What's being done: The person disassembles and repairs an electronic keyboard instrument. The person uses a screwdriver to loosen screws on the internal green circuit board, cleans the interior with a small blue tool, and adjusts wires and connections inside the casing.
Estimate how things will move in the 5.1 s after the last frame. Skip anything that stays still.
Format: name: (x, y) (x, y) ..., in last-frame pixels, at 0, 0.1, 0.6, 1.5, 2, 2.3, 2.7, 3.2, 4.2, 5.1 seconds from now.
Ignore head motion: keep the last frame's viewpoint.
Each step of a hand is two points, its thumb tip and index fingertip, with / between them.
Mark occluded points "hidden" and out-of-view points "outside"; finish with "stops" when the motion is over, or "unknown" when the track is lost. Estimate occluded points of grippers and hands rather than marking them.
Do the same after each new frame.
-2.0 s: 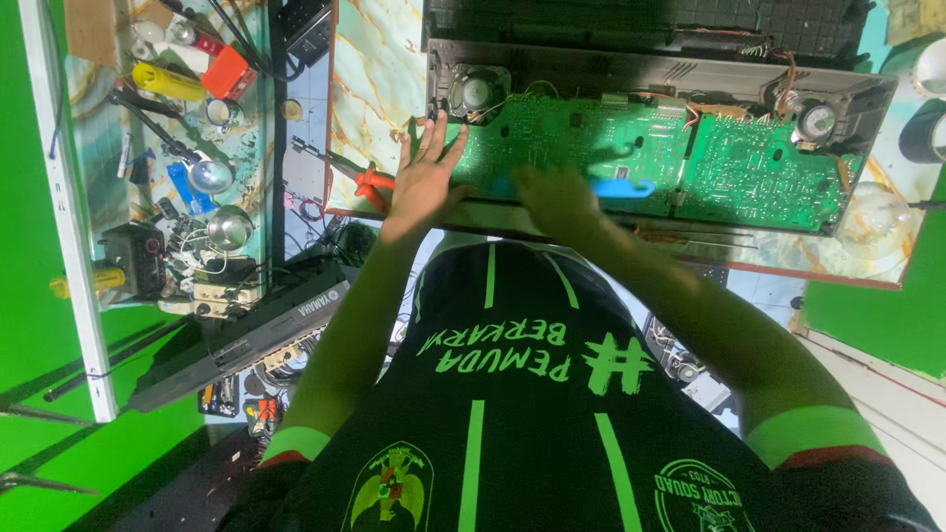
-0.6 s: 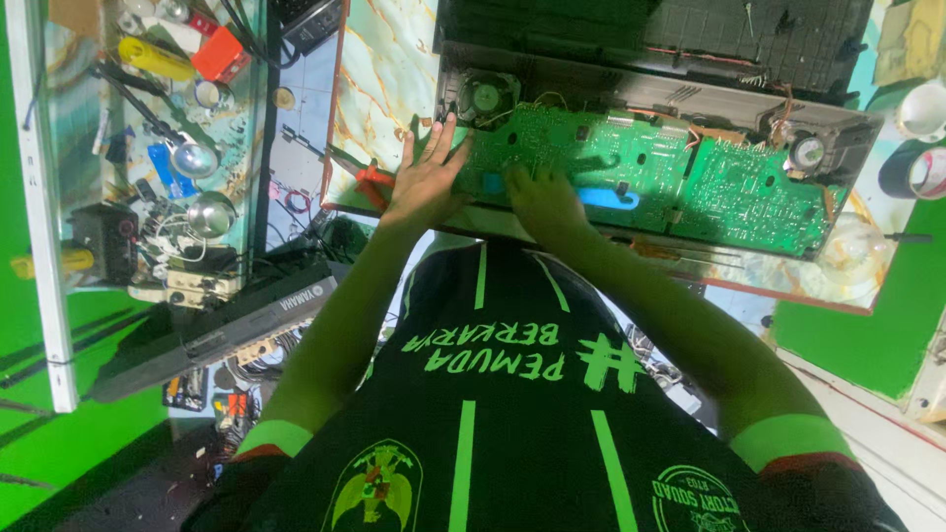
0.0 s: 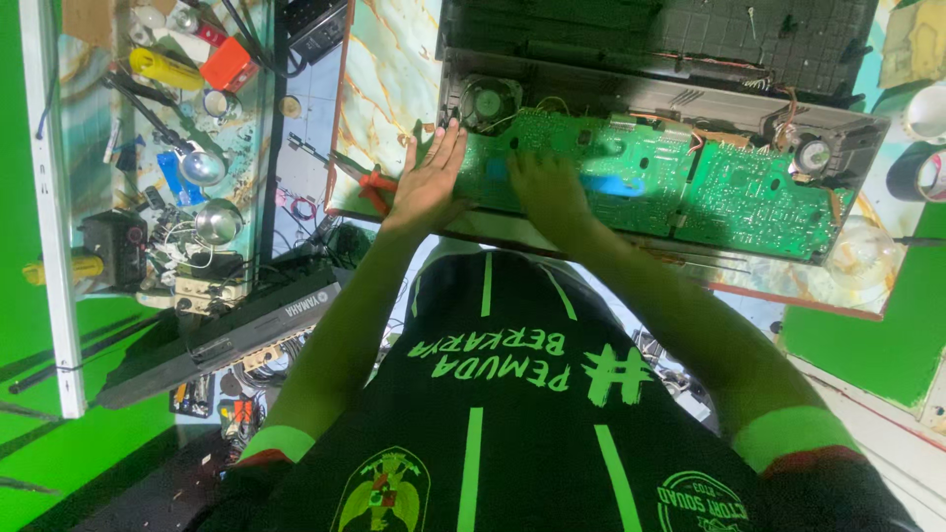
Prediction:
blue brush with hooked handle: (566, 179) (582, 143) (585, 159) (582, 163) (577, 188) (555, 207) (552, 217) (547, 195) (570, 190) (566, 214)
left hand: (458, 192)/(459, 128) (459, 196)/(458, 131) (461, 199)/(463, 133) (471, 192)/(481, 124) (473, 205)/(478, 140) (471, 210)/(478, 143) (470, 214)/(484, 146) (471, 224)/(470, 134) (475, 223)/(486, 136) (477, 219)/(496, 141)
right hand: (531, 182)/(521, 154) (538, 146)/(533, 115) (548, 168)/(542, 140) (550, 151)/(546, 122) (540, 184)/(543, 163) (521, 197)/(518, 168) (521, 230)/(507, 203) (512, 187)/(515, 167) (528, 180)/(536, 156) (534, 208)/(543, 202)

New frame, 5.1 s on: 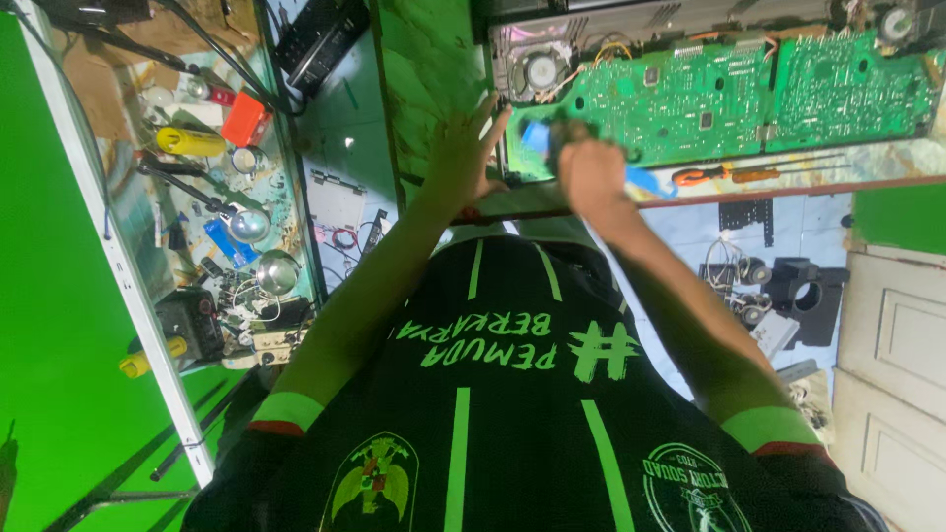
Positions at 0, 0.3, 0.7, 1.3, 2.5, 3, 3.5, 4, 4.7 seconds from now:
blue brush with hooked handle: (599, 164) (612, 158) (603, 164) (616, 179) (647, 117) (658, 118) (645, 131) (612, 133) (641, 117)
left hand: (508, 195)/(508, 108) (513, 181)/(504, 104) (516, 170)/(498, 96) (523, 149)/(503, 101) (537, 197)/(507, 134) (539, 187)/(511, 108) (534, 181)/(510, 107) (533, 179)/(495, 107) (545, 186)/(523, 114)
right hand: (563, 168)/(571, 159) (574, 143)/(573, 115) (562, 154)/(560, 128) (582, 172)/(576, 138) (589, 124)/(595, 95) (609, 125)/(597, 89) (601, 140)/(589, 112) (578, 145)/(557, 116) (609, 115)/(610, 84)

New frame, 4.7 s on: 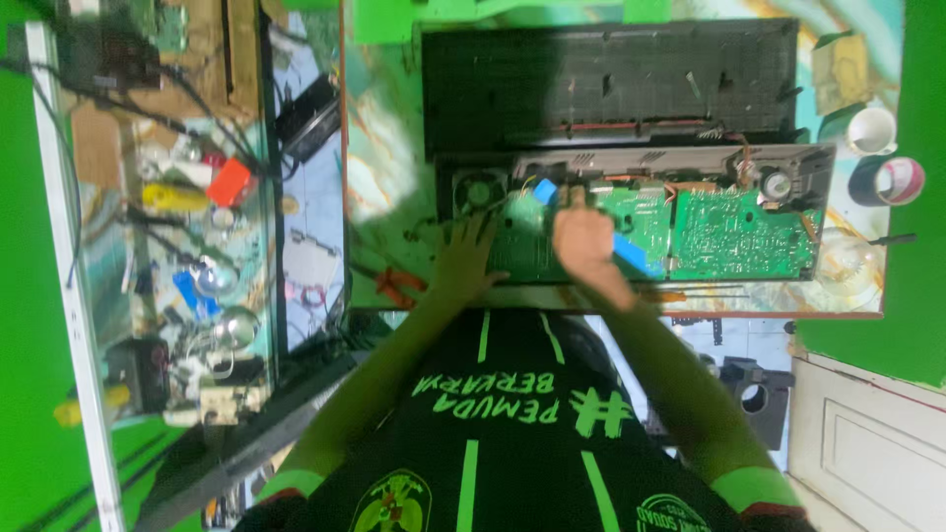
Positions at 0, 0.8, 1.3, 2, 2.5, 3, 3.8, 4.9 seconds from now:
blue brush with hooked handle: (594, 231) (587, 244) (582, 244) (617, 215) (625, 211) (624, 209) (609, 218) (625, 184)
left hand: (507, 279)/(493, 216) (510, 263)/(502, 202) (513, 246)/(503, 199) (521, 239)/(477, 202) (515, 232)/(463, 197) (514, 232)/(472, 187) (511, 230)/(474, 184) (510, 224)/(473, 179)
right hand: (567, 225)/(570, 200) (569, 216)/(571, 230) (558, 221)/(562, 230) (581, 207)/(581, 189) (584, 214)/(583, 194) (577, 208)/(577, 187) (571, 236)/(561, 214) (569, 202)/(570, 175)

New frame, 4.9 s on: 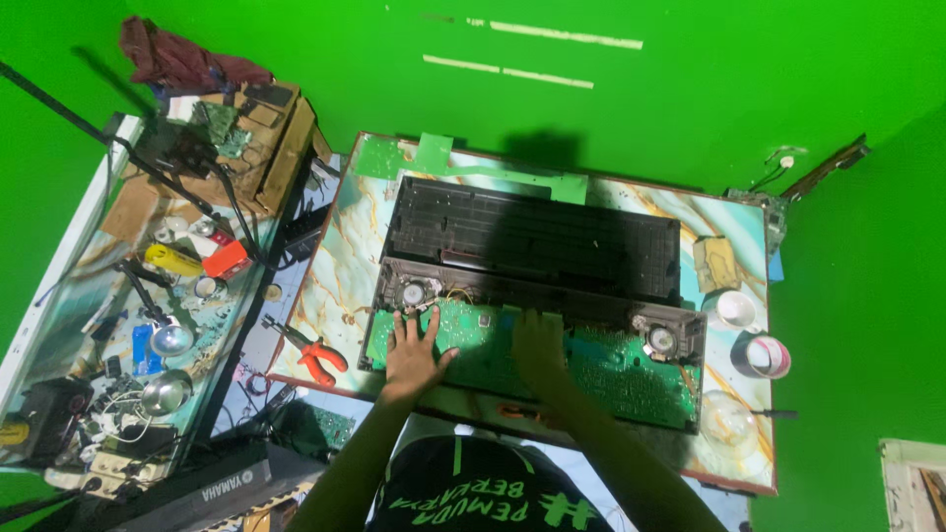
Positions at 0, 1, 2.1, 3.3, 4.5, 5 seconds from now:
blue brush with hooked handle: (557, 340) (559, 355) (542, 368) (522, 404) (557, 395) (574, 393)
left hand: (457, 349)/(435, 305) (461, 363)/(441, 317) (451, 384)/(451, 333) (452, 412)/(457, 345) (464, 384)/(462, 345) (473, 396)/(466, 350)
right hand: (511, 344)/(515, 323) (523, 350)/(523, 337) (507, 360)/(513, 332) (494, 385)/(497, 366) (518, 403)/(515, 379) (526, 403)/(528, 372)

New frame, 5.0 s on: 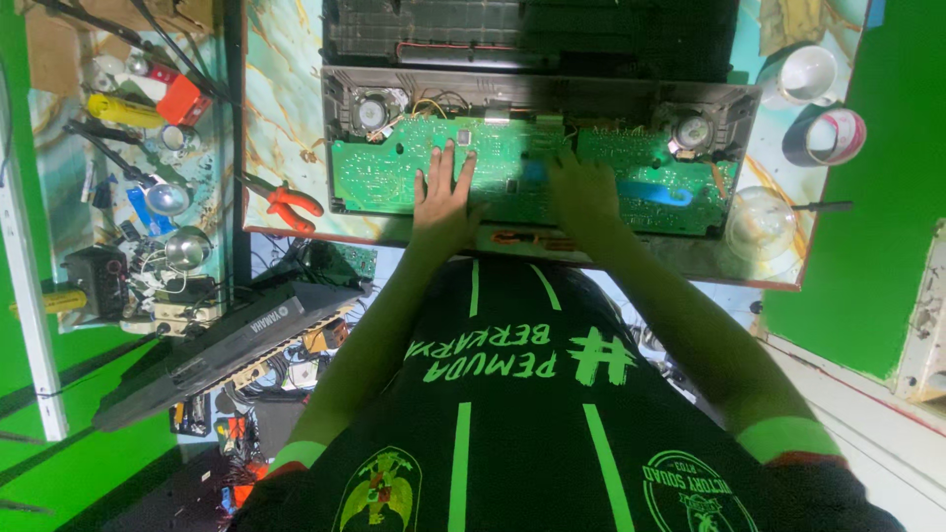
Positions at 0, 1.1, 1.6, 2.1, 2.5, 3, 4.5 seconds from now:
blue brush with hooked handle: (608, 186) (599, 198) (605, 177) (617, 168) (578, 148) (589, 137) (526, 215)
left hand: (487, 207)/(469, 154) (448, 187)/(466, 136) (481, 199)/(473, 130) (467, 193)/(474, 132) (456, 185)/(473, 125) (487, 203)/(476, 126) (471, 195)/(460, 136)
right hand: (549, 206)/(550, 168) (555, 213)/(543, 182) (567, 189)/(551, 157) (571, 178)/(556, 126) (521, 149)/(518, 115) (540, 144)/(532, 105) (499, 196)/(500, 171)

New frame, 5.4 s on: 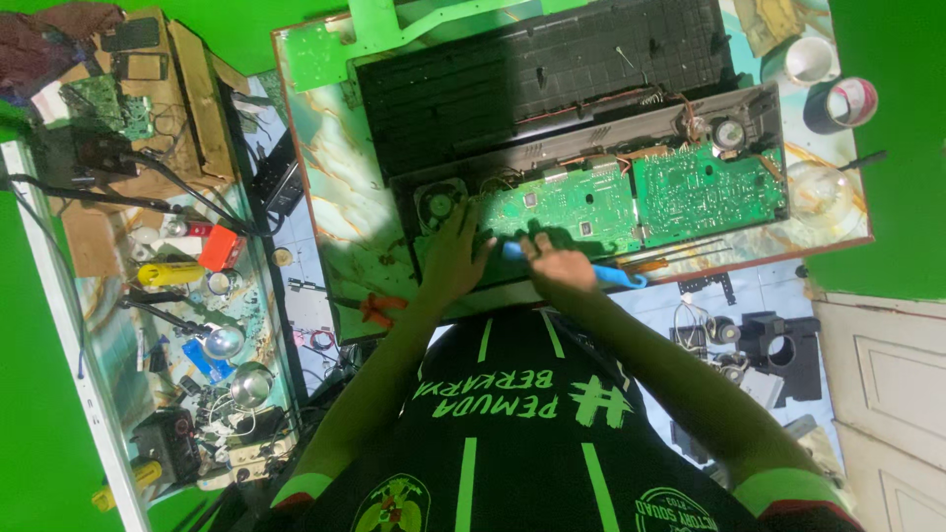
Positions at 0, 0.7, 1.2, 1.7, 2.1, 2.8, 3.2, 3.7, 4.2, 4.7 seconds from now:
blue brush with hooked handle: (573, 266) (628, 227) (615, 203) (591, 197) (597, 236) (649, 226) (663, 203) (622, 210) (594, 204) (595, 212)
left hand: (494, 240)/(473, 200) (476, 229)/(455, 200) (492, 230)/(458, 195) (503, 236)/(482, 198) (498, 232)/(484, 202) (515, 242)/(494, 208) (540, 232)/(509, 188) (501, 229)/(522, 227) (514, 242)/(513, 226) (513, 239)/(507, 228)
right hand: (545, 252)/(530, 231) (578, 223)/(584, 218) (572, 232)/(559, 194) (540, 209)/(547, 198) (559, 262)/(545, 230) (596, 226)/(593, 202) (613, 207)/(610, 183) (580, 222)/(565, 203) (549, 217)/(548, 201) (555, 216)/(546, 196)

